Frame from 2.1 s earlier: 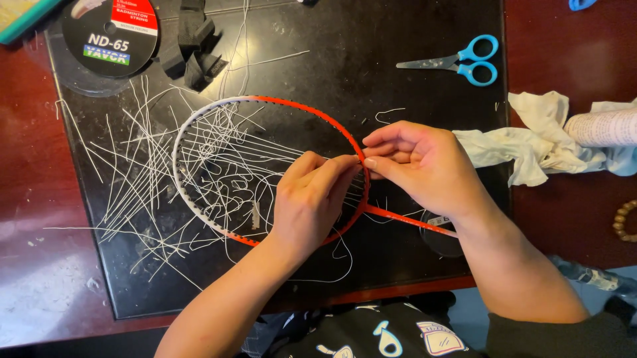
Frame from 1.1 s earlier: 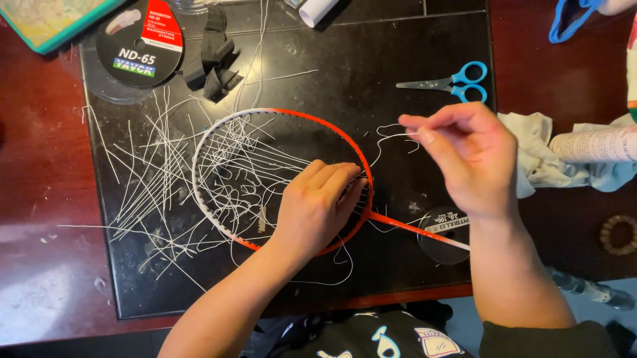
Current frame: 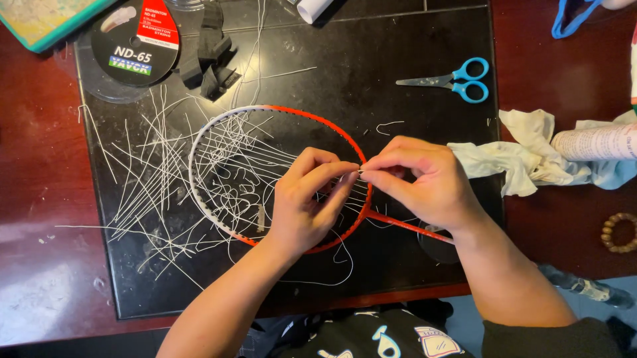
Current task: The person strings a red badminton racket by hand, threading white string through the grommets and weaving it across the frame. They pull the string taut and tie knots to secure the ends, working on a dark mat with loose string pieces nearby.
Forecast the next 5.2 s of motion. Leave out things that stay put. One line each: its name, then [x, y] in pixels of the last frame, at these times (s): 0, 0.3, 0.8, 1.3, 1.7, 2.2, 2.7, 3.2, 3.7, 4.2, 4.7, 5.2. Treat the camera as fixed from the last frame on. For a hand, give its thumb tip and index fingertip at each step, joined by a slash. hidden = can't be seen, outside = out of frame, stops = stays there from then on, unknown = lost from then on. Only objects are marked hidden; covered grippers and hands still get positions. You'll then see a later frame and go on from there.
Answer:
red and white badminton racket: [366, 213] [368, 212] [367, 213] [368, 213] [368, 214] [368, 213] [368, 213] [366, 214] [371, 213] [358, 229] [353, 228] [347, 226]
long white racket string: [360, 172] [376, 155] [374, 155] [373, 155] [374, 163] [372, 155] [369, 154] [363, 158] [271, 176] [263, 178] [203, 122] [214, 123]
left hand: [353, 179]/[353, 169] [352, 174]/[353, 159] [355, 176]/[353, 162] [355, 176]/[353, 163] [356, 175]/[354, 164] [355, 176]/[353, 163] [353, 174]/[353, 154] [354, 172]/[353, 161] [214, 136]/[211, 129] [179, 114]/[186, 109] [190, 115]/[197, 110] [198, 117]/[199, 107]
right hand: [369, 181]/[370, 173] [387, 161]/[387, 158] [388, 155]/[384, 153] [386, 155]/[383, 155] [387, 165]/[384, 168] [388, 154]/[382, 158] [378, 156]/[375, 151] [371, 162]/[368, 161] [373, 169]/[369, 148] [352, 171]/[347, 155] [214, 142]/[193, 116] [221, 127]/[226, 127]

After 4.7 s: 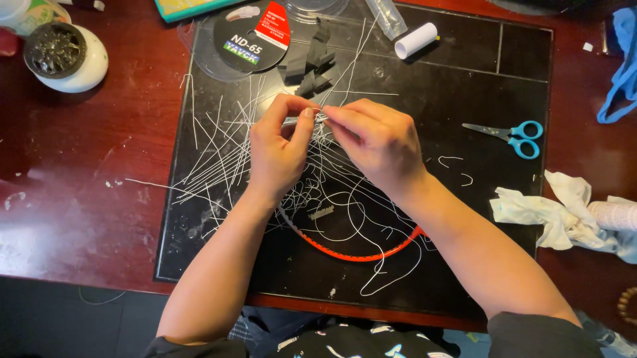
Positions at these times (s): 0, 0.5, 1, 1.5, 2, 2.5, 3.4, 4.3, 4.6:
long white racket string: [320, 115] [326, 119] [330, 128] [331, 126] [331, 125] [321, 115] [367, 97] [319, 107] [335, 108]
left hand: [308, 109]/[311, 108] [314, 112]/[316, 106] [305, 116]/[314, 102] [305, 116]/[315, 103] [327, 113]/[325, 112] [323, 102]/[318, 104] [331, 117]/[331, 112] [312, 103]/[316, 103] [324, 120]/[330, 105]
right hand: [327, 130]/[324, 105] [332, 122]/[339, 122] [336, 132]/[346, 135] [335, 131]/[346, 134] [330, 129]/[340, 131] [343, 127]/[351, 110] [417, 75]/[411, 74] [325, 129]/[328, 119] [345, 106]/[345, 105]

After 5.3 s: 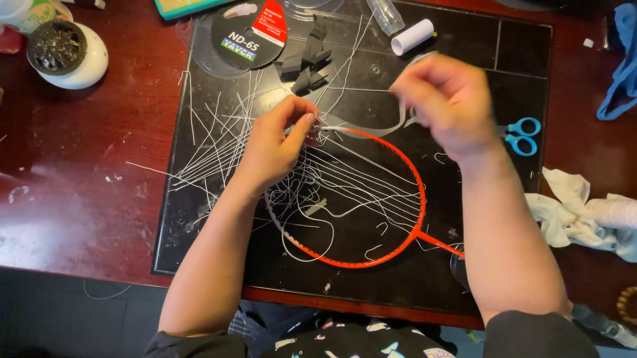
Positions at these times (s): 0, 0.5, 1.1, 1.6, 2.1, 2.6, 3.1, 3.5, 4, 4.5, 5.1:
long white racket string: [383, 129] [275, 126] [196, 85] [321, 108] [282, 94] [285, 88] [302, 94] [315, 105] [336, 121] [328, 127] [333, 130]
left hand: [313, 117]/[316, 117] [245, 83]/[246, 77] [83, 74]/[86, 68] [317, 121]/[307, 125] [272, 88]/[280, 96] [269, 76]/[271, 83] [265, 88]/[269, 94] [280, 93]/[286, 99] [329, 150]/[320, 140] [325, 135]/[325, 132] [322, 151]/[324, 134]
right hand: [406, 87]/[404, 89] [340, 134]/[342, 127] [343, 131]/[344, 124] [341, 135]/[340, 128] [337, 139]/[341, 131] [336, 141]/[337, 133] [344, 138]/[347, 122] [354, 128]/[349, 119] [351, 126]/[355, 116] [340, 136]/[336, 123] [343, 128]/[341, 125]

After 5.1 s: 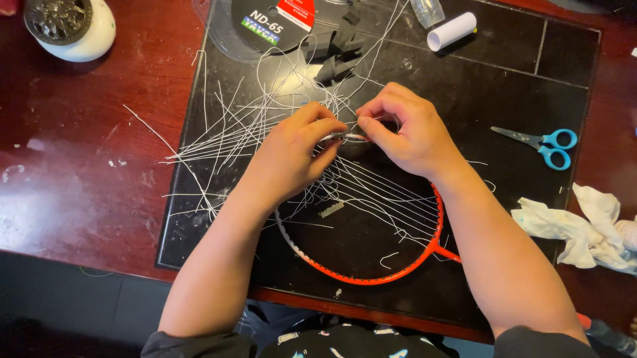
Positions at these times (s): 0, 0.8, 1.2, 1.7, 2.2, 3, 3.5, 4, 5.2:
red and white badminton racket: [434, 247] [434, 246] [433, 247] [430, 246] [431, 250] [429, 240] [425, 235] stops
long white racket string: [352, 123] [348, 127] [342, 131] [340, 142] [360, 139] [398, 193] [397, 207] stops
left hand: [339, 146]/[343, 127] [337, 148]/[343, 132] [332, 142]/[335, 124] [330, 144]/[333, 130] [349, 148]/[353, 140] [355, 149]/[359, 141] [349, 140]/[353, 132] [346, 140]/[348, 131] [345, 144]/[347, 134]
right hand: [364, 122]/[362, 117] [356, 129]/[358, 125] [353, 134]/[352, 131] [352, 154]/[344, 128] [382, 171]/[367, 127] [452, 175]/[453, 157] [439, 234]/[448, 228] [439, 228]/[443, 222] [439, 220]/[447, 211]

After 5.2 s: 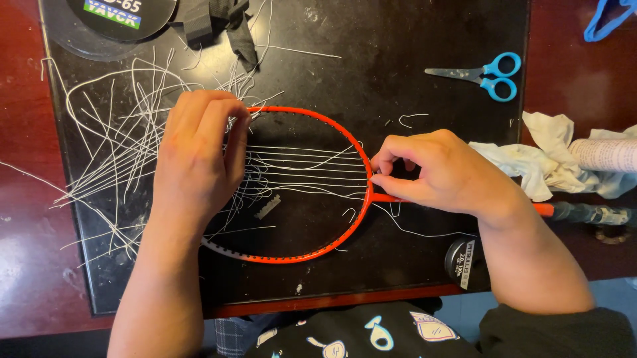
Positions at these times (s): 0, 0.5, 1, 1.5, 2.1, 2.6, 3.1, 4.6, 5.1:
long white racket string: [333, 174] [335, 168] [334, 163] [336, 160] [337, 159] [336, 162] [340, 154] [350, 138] [383, 108]
left hand: [244, 120]/[239, 110] [244, 121]/[238, 111] [245, 119]/[239, 110] [244, 121]/[241, 110] [247, 123]/[243, 112] [251, 124]/[248, 113] [318, 160]/[327, 144] [336, 153]/[335, 148] [76, 143]/[45, 128]
right hand: [380, 182]/[387, 169] [379, 174]/[389, 163] [374, 165]/[389, 162] [372, 160]/[390, 157] [367, 152]/[383, 152] [366, 161]/[355, 138] [360, 160]/[350, 136] [361, 144]/[347, 135] [428, 92]/[415, 90]

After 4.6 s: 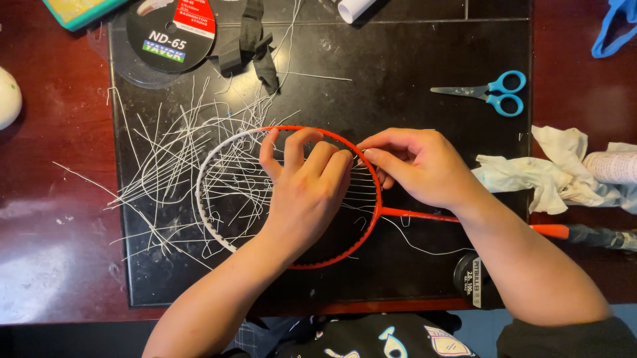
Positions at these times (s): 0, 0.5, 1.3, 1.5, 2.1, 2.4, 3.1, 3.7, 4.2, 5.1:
red and white badminton racket: [379, 211] [385, 209] [389, 217] [389, 218] [406, 221] [398, 223] [402, 228] [408, 229] [417, 217] [417, 219]
long white racket string: [359, 154] [387, 127] [409, 139] [472, 108] [390, 162] [488, 119] [409, 145] [435, 151] [432, 115] [345, 196]
left hand: [345, 165]/[343, 160] [148, 138]/[131, 127] [204, 140]/[199, 130] [213, 133]/[210, 122] [221, 142]/[225, 124] [224, 139]/[227, 129] [233, 147]/[237, 128] [238, 151]/[235, 139] [240, 160]/[242, 146] [247, 173]/[245, 160]
right hand: [368, 158]/[356, 151] [422, 109]/[411, 109] [457, 148]/[448, 141] outside [413, 177]/[409, 162] outside [412, 168]/[413, 172] [459, 143]/[492, 170] [457, 140]/[456, 119] [281, 150]/[265, 134]

